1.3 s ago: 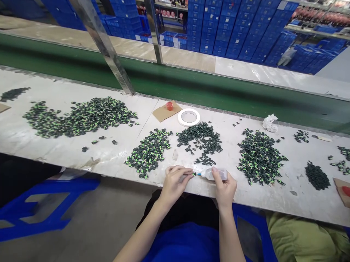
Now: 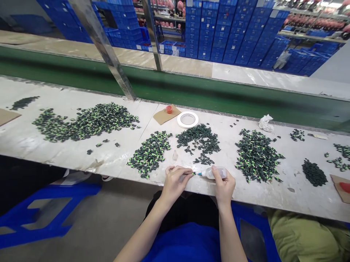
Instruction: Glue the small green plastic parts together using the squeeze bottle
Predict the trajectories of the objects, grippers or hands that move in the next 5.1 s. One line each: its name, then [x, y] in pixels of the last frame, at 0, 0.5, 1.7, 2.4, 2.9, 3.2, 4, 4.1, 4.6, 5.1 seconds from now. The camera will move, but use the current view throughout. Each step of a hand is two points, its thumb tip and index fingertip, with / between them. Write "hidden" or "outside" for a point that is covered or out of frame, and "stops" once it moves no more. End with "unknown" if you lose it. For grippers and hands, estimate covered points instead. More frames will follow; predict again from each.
clear squeeze glue bottle with blue tip: [213, 173] [234, 164] [231, 161] [231, 161] [231, 161] [231, 161] [231, 161] [231, 161] [231, 162] [235, 169]
small green and black plastic part: [195, 173] [193, 173] [196, 172] [197, 174] [200, 178] [199, 178] [231, 172] [254, 172] hidden hidden
left hand: [192, 174]/[192, 174] [193, 160]/[195, 162] [190, 171]/[194, 171] [194, 175]/[196, 174] [198, 180]/[200, 179] [196, 180]/[199, 178] [192, 172]/[193, 165] [177, 161]/[180, 158] [169, 149]/[174, 149] [178, 157]/[184, 157]
right hand: [213, 167]/[213, 174] [227, 163]/[240, 163] [199, 172]/[198, 170] [199, 177]/[198, 177] [201, 182]/[204, 169] [199, 180]/[204, 171] [234, 175]/[234, 175] [256, 170]/[256, 172] [225, 165]/[231, 163] [231, 172]/[234, 172]

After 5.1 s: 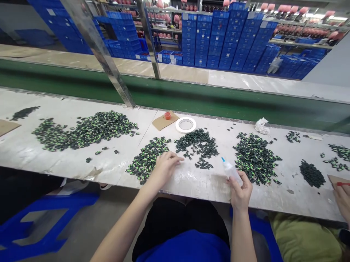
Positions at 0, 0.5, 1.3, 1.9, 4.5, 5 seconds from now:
clear squeeze glue bottle with blue tip: [232, 172] [217, 175] [213, 176] [213, 177] hidden [233, 169]
small green and black plastic part: [182, 160] [194, 178] [194, 178] [194, 178] hidden [196, 175]
left hand: [176, 162]/[183, 162] [193, 182]/[193, 177] [191, 180]/[191, 179] [191, 180]/[191, 179] unknown
right hand: [229, 175]/[232, 175] [217, 169]/[220, 179] [213, 170]/[218, 183] [213, 171]/[218, 183] unknown

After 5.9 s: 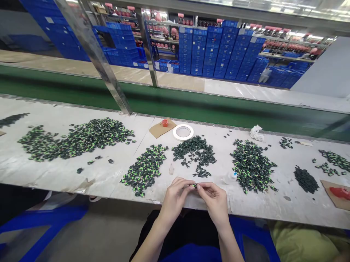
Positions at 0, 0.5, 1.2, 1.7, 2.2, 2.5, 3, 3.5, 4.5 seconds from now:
clear squeeze glue bottle with blue tip: [231, 177] [231, 177] [231, 177] [231, 177] [234, 182] [232, 180] [213, 183] [211, 181] [210, 182]
small green and black plastic part: [195, 186] [195, 186] [205, 192] hidden hidden hidden hidden hidden hidden
small green and black plastic part: hidden hidden hidden hidden hidden [190, 175] [193, 183] stops
left hand: [192, 185]/[196, 185] [193, 189]/[197, 186] [198, 194]/[200, 186] [156, 155]/[161, 152] [166, 147]/[170, 151] [188, 173]/[193, 176] [190, 184]/[193, 180] [190, 183]/[191, 182] [190, 183]/[191, 181]
right hand: [196, 186]/[196, 186] [198, 189]/[197, 190] [208, 195]/[205, 193] [247, 180]/[248, 169] [225, 179]/[232, 176] [225, 180]/[230, 179] [214, 176]/[213, 185] [210, 176]/[209, 183] [210, 176]/[210, 184]

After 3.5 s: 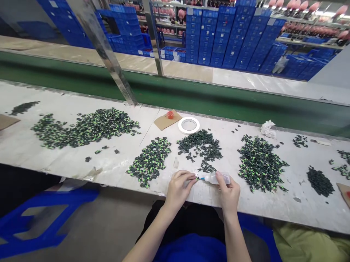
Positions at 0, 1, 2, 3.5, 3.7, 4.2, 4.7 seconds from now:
clear squeeze glue bottle with blue tip: [218, 178] [217, 179] [238, 172] [231, 168] stops
left hand: [195, 178]/[196, 177] [195, 178]/[196, 177] [199, 169]/[202, 169] [194, 176]/[197, 176] [195, 178]/[198, 177] [197, 181]/[199, 180] [197, 186]/[199, 184]
right hand: [217, 172]/[215, 179] [216, 173]/[215, 180] [229, 168]/[242, 169] [203, 177]/[201, 176] [201, 177]/[200, 176] [201, 183]/[199, 183] [202, 184]/[207, 178]

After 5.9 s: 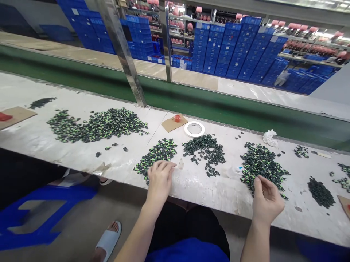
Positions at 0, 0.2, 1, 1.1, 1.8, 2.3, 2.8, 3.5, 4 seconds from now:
clear squeeze glue bottle with blue tip: [235, 172] [235, 172] [232, 181] [226, 182] [214, 180] [214, 181] [216, 181] [234, 177] [234, 177]
left hand: [172, 168]/[178, 167] [167, 168]/[174, 168] [194, 180]/[195, 178] [193, 182]/[195, 177] [191, 180]/[192, 179] [192, 180]/[193, 179] [191, 181]/[192, 180] [195, 162]/[199, 164] [202, 169]/[205, 170]
right hand: [257, 178]/[258, 178] [238, 175]/[246, 169] [233, 180]/[229, 182] [226, 178]/[223, 183] [212, 175]/[210, 179] [212, 176]/[210, 179] [215, 176]/[214, 179] [228, 174]/[246, 172] [205, 175]/[209, 169]

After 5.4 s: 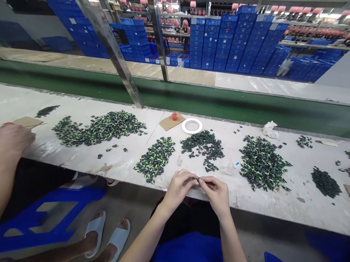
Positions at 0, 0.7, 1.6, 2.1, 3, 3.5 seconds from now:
small green and black plastic part: [197, 179] [201, 185] [211, 218] [230, 242] hidden hidden
left hand: [196, 179]/[198, 181] [199, 187]/[203, 185] [206, 229]/[208, 218] unknown
right hand: [199, 181]/[198, 181] [203, 188]/[204, 178] [209, 235]/[211, 220] [232, 259]/[226, 249] outside [230, 258]/[229, 257]

